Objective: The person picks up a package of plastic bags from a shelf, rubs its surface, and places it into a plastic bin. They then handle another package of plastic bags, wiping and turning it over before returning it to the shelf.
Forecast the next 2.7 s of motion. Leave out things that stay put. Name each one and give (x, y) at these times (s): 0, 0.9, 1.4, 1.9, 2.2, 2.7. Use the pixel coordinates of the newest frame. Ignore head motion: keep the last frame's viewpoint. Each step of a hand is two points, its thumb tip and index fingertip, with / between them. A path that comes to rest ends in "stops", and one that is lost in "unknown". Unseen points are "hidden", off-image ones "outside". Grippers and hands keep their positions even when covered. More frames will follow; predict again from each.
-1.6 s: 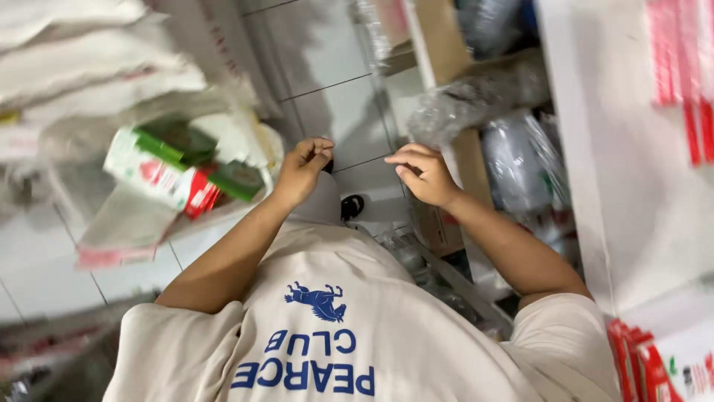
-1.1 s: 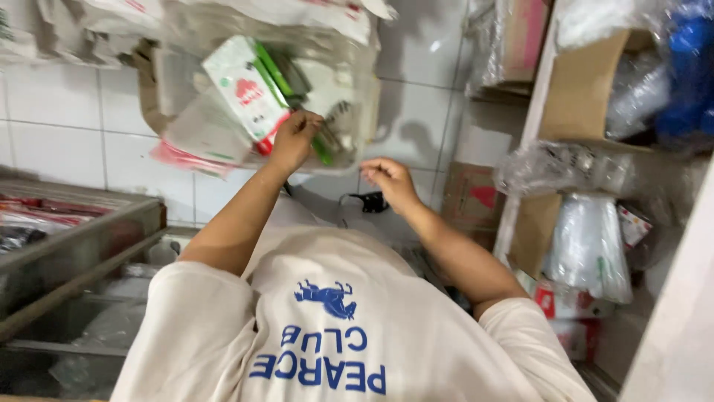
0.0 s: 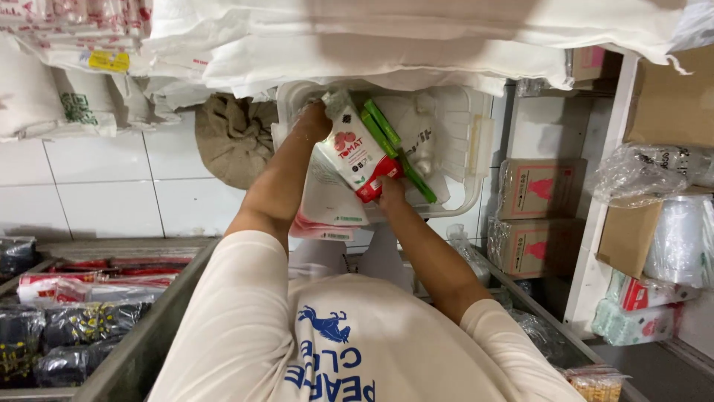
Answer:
wide red and white TOMAT plastic bag pack: (354, 146) (302, 115) (353, 100) (397, 138) (407, 146) (680, 224)
left hand: (323, 121)/(322, 104) (158, 211)/(233, 98) (269, 188)/(380, 81) (333, 184)/(372, 116) (371, 159)/(443, 140) (642, 370)/outside
right hand: (377, 174)/(383, 171) (391, 225)/(379, 194) (426, 237)/(482, 197) (368, 228)/(377, 137) (422, 199)/(479, 128) outside

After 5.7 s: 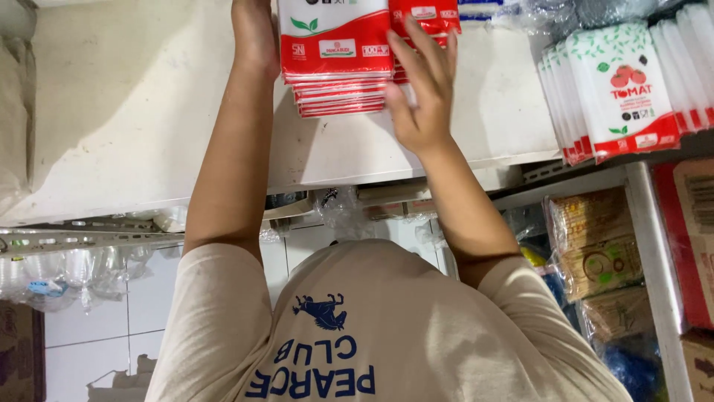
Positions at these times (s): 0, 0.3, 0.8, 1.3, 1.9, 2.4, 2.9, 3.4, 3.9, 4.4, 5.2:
right hand: (388, 81)/(394, 35) (441, 166)/(435, 130) (463, 258)/(453, 246) (394, 366)/(377, 368) outside outside outside outside outside outside outside

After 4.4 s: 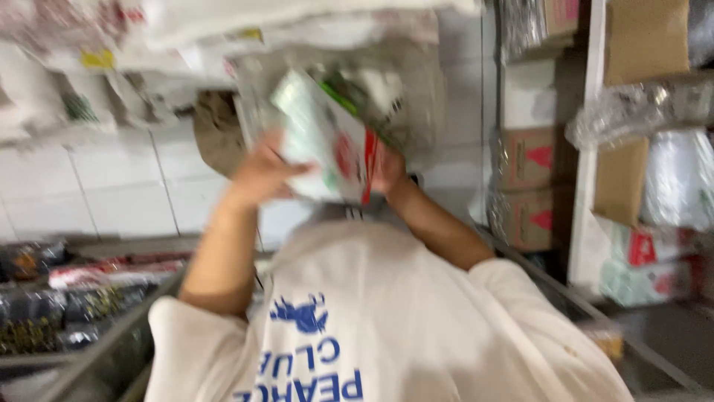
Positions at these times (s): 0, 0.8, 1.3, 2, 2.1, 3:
wide red and white TOMAT plastic bag pack: (329, 145) (460, 80) (496, 77) (487, 72) (496, 74) outside
left hand: (319, 171)/(321, 143) (410, 102)/(545, 7) (480, 107)/(555, 56) (460, 93)/(558, 63) (469, 88)/(574, 50) (648, 303)/outside
right hand: (383, 138)/(344, 126) (498, 186)/(467, 159) (554, 181)/(611, 121) (528, 168)/(591, 99) (552, 172)/(622, 103) outside

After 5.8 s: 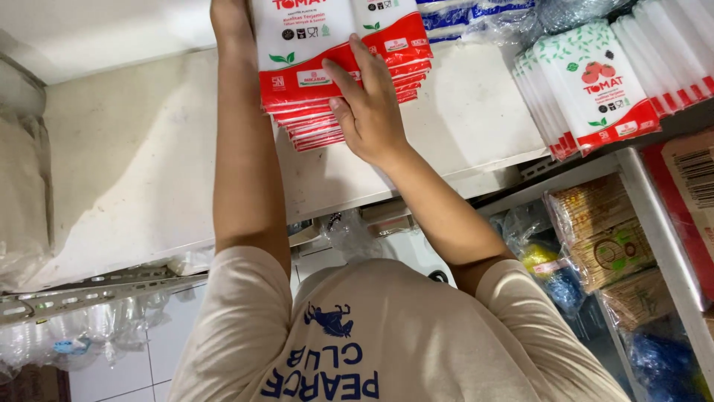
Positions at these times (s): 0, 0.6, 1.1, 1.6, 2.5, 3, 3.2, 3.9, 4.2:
wide red and white TOMAT plastic bag pack: (309, 39) (303, 49) (344, 79) (344, 79) hidden hidden hidden hidden hidden
left hand: outside (227, 38)/(250, 16) (314, 177)/(278, 135) (389, 313)/(358, 286) outside outside outside outside outside
right hand: (335, 97)/(328, 64) (338, 110)/(338, 63) (396, 188)/(393, 145) (435, 259)/(417, 243) outside outside outside outside outside

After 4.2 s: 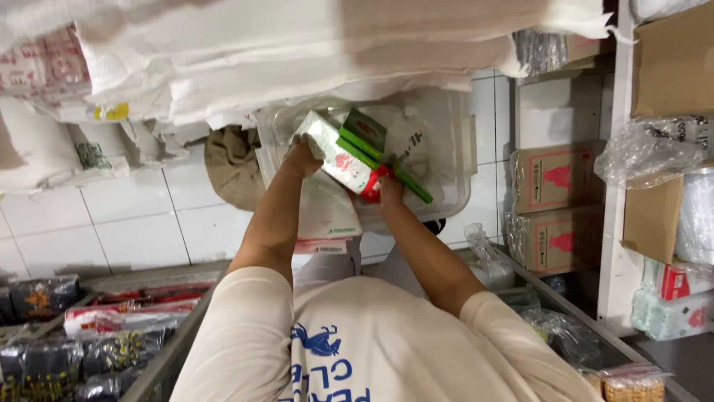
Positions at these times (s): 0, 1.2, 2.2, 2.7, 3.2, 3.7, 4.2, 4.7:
narrow red and white TOMAT plastic bag pack: (340, 156) (351, 169) (490, 150) (503, 163) (595, 169) outside (697, 270) outside
left hand: (322, 162)/(301, 131) (309, 161)/(308, 152) (522, 284)/(617, 187) (563, 262)/(617, 186) outside outside outside outside
right hand: (376, 170)/(378, 167) (407, 196)/(402, 180) (510, 325)/(526, 292) (563, 295)/(648, 210) (684, 344)/outside outside outside outside

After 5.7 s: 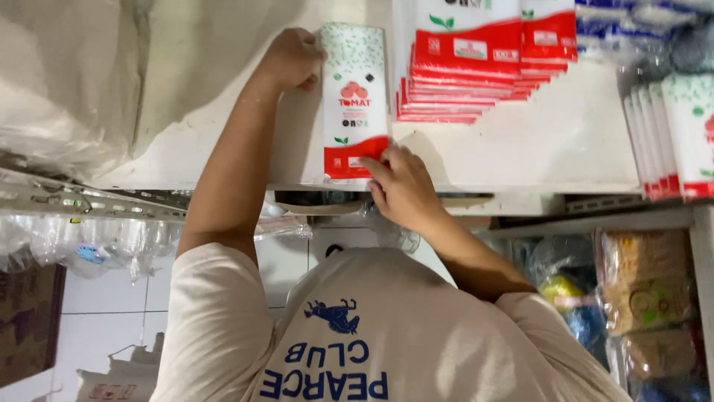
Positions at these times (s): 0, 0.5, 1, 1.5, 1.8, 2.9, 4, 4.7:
narrow red and white TOMAT plastic bag pack: (355, 100) (355, 80) (359, 65) (347, 66) (342, 75) (342, 75) hidden hidden
left hand: (323, 53)/(315, 43) (325, 44)/(318, 45) (333, 48)/(334, 36) (321, 82)/(325, 63) (288, 183)/(288, 169) outside outside outside
right hand: (373, 184)/(364, 159) (357, 172)/(350, 145) (334, 180)/(343, 128) (331, 188)/(333, 145) (342, 211)/(332, 185) outside outside outside

